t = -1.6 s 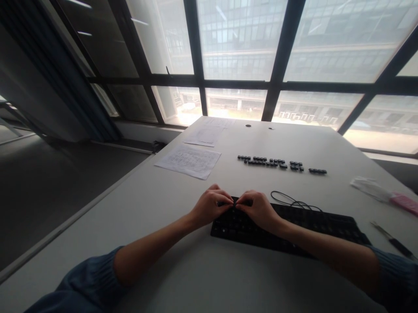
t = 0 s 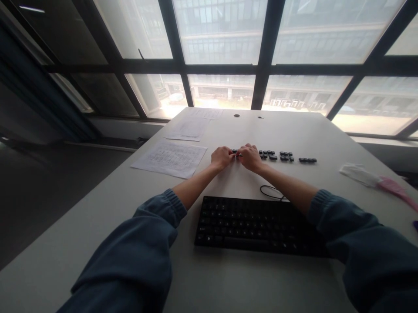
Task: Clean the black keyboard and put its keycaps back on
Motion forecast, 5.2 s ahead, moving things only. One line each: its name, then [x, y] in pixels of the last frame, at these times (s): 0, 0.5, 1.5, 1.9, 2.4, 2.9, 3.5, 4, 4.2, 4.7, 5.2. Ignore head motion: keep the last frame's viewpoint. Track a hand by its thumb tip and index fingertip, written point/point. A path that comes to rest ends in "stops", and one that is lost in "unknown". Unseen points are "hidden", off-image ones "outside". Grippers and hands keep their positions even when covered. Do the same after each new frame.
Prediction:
black keycap: [234, 156] [225, 179] [230, 208] [231, 209] [231, 208] [230, 208] [232, 214] hidden hidden hidden hidden
black keycap: [238, 156] [237, 180] [237, 210] [237, 210] [236, 210] [235, 210] [236, 214] hidden hidden hidden hidden
black keycap: hidden [243, 157] [243, 157] [243, 157] [243, 157] [243, 157] [243, 157] [243, 157] [243, 157] [242, 156] [247, 202]
black keycap: hidden [246, 157] [246, 157] [246, 157] [246, 157] [246, 157] [246, 157] [246, 157] [246, 157] [245, 156] [254, 204]
left hand: [235, 155]/[234, 156] [225, 180]/[227, 177] [229, 211]/[232, 214] [229, 211]/[233, 213] [228, 211]/[232, 214] [230, 213]/[232, 214] [233, 217]/[232, 220] [233, 169]/[233, 169] [238, 156]/[239, 154] [242, 156]/[243, 156] [243, 201]/[247, 200]
right hand: [238, 156]/[237, 158] [239, 180]/[237, 182] [240, 212]/[237, 217] [241, 211]/[237, 217] [239, 211]/[237, 217] [237, 213]/[237, 220] [236, 213]/[237, 221] [246, 184]/[241, 184] [251, 157]/[248, 158] [246, 155]/[245, 158] [253, 205]/[252, 207]

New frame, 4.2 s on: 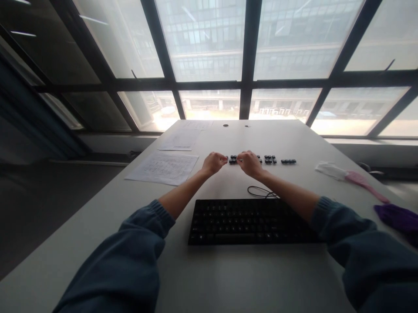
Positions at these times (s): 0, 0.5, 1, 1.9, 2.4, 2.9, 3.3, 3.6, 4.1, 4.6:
black keycap: [231, 163] [230, 161] [232, 200] [234, 208] [234, 210] hidden hidden hidden hidden hidden
black keycap: [234, 163] [233, 162] [240, 201] [237, 208] [237, 210] hidden hidden hidden hidden hidden
black keycap: hidden hidden [239, 162] [239, 162] [239, 162] [239, 162] [238, 160] [239, 160] [245, 197] [246, 206]
black keycaps: hidden hidden [244, 162] [244, 162] [244, 162] [244, 162] [243, 160] [242, 160] [256, 196] [250, 205]
left hand: [227, 162]/[228, 160] [231, 162]/[232, 162] [231, 200]/[234, 200] [234, 210]/[236, 212] [234, 213]/[233, 218] [233, 163]/[234, 162] [239, 161]/[240, 160] [238, 161]/[239, 160] [243, 199]/[244, 199] [244, 208]/[247, 209]
right hand: [238, 162]/[236, 163] [235, 160]/[234, 163] [240, 204]/[239, 205] [238, 210]/[238, 214] [237, 212]/[239, 218] [248, 162]/[245, 163] [243, 161]/[241, 162] [242, 161]/[240, 163] [254, 196]/[254, 196] [250, 208]/[249, 211]

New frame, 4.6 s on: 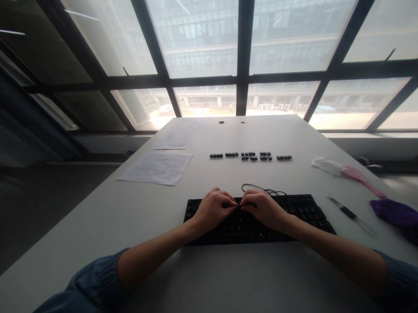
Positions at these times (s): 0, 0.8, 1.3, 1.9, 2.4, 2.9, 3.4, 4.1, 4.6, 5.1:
left hand: [236, 207]/[239, 208] [235, 209]/[238, 212] [234, 207]/[238, 208] [234, 207]/[238, 209] [237, 208]/[237, 213] [237, 208]/[236, 214] [237, 208]/[236, 214] [237, 208]/[235, 214] [237, 208]/[235, 214] [237, 181]/[238, 181]
right hand: [242, 207]/[241, 210] [245, 207]/[244, 214] [246, 208]/[243, 212] [246, 207]/[243, 212] [245, 207]/[245, 215] [247, 201]/[245, 204] [247, 207]/[246, 211] [249, 208]/[245, 212] [250, 210]/[250, 214] [255, 175]/[254, 175]

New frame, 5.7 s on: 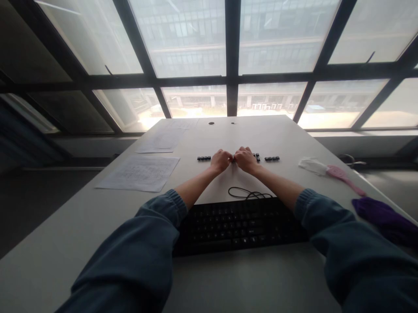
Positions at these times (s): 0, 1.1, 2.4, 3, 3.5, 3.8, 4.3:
black keycap: [231, 160] [238, 208] [239, 213] hidden hidden hidden hidden
black keycap: [235, 160] [243, 208] [244, 212] hidden hidden hidden hidden
black keycap: [242, 161] [242, 161] [242, 161] [242, 161] [243, 162] [248, 178] [254, 203]
black keycap: [251, 161] [251, 161] [251, 161] [251, 161] [250, 161] [256, 171] [263, 203]
left hand: [231, 160]/[234, 160] [237, 210]/[241, 211] [240, 217]/[240, 221] [240, 161]/[241, 159] [242, 160]/[245, 159] [247, 179]/[246, 178] [254, 205]/[255, 205]
right hand: [235, 158]/[235, 163] [247, 208]/[243, 212] [245, 213]/[247, 220] [255, 159]/[253, 159] [250, 159]/[249, 162] [257, 170]/[256, 172] [267, 204]/[263, 206]

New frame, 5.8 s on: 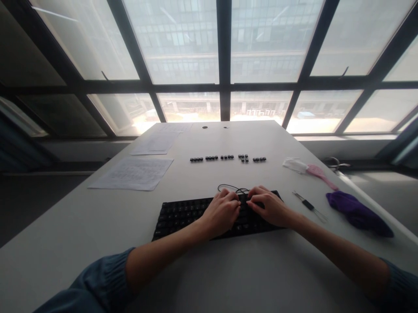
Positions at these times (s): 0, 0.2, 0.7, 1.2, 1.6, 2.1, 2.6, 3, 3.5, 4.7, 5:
black keycap: [243, 161] [243, 161] [244, 159] [251, 182] [255, 197] [254, 198] [256, 200] [256, 199] hidden hidden hidden
black keycap: [247, 161] [247, 161] [248, 159] [254, 175] [259, 197] [258, 197] [258, 199] [259, 198] hidden hidden hidden
pair of black keycaps: [256, 160] [256, 160] [256, 160] [256, 160] [256, 160] [256, 160] [256, 160] [256, 160] [256, 160] [269, 191] [270, 195]
pair of black keycaps: [263, 159] [263, 159] [263, 159] [263, 159] [263, 159] [263, 159] [263, 159] [263, 159] [263, 159] [276, 191] [277, 194]
left hand: [241, 207]/[242, 208] [241, 183]/[242, 183] [243, 159]/[245, 159] [250, 181]/[249, 181] [253, 199]/[255, 198] [253, 200]/[255, 201] [256, 203]/[253, 207] [257, 202]/[255, 206] [253, 159]/[254, 157] [269, 193]/[271, 193] [271, 196]/[274, 197]
right hand: [250, 204]/[251, 210] [252, 182]/[250, 181] [248, 159]/[246, 161] [255, 175]/[254, 175] [261, 198]/[259, 199] [261, 198]/[257, 201] [261, 201]/[260, 203] [261, 202]/[261, 206] [269, 159]/[266, 157] [276, 192]/[275, 193] [277, 195]/[277, 198]

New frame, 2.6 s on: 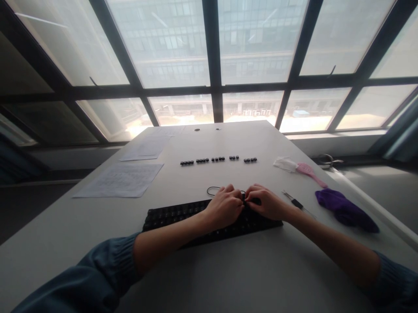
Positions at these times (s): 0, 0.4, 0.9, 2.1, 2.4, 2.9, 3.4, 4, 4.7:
pair of black keycaps: [248, 161] [248, 161] [248, 161] [257, 193] stops
pair of black keycaps: [254, 160] [254, 160] [254, 160] [263, 193] [264, 195] [263, 195] [262, 193] [262, 193] [268, 190]
left hand: [244, 206]/[242, 209] [244, 204]/[243, 208] [243, 161]/[243, 158] [257, 194]/[259, 194] [259, 198]/[262, 198] [259, 198]/[262, 199] [258, 195]/[261, 197] [258, 196]/[262, 198] [257, 196]/[260, 201]
right hand: [250, 203]/[248, 205] [249, 204]/[249, 208] [259, 159]/[256, 158] [264, 193]/[263, 194] [265, 197]/[264, 199] [265, 196]/[263, 199] [264, 194]/[263, 198] [264, 196]/[264, 202] [269, 190]/[268, 192]

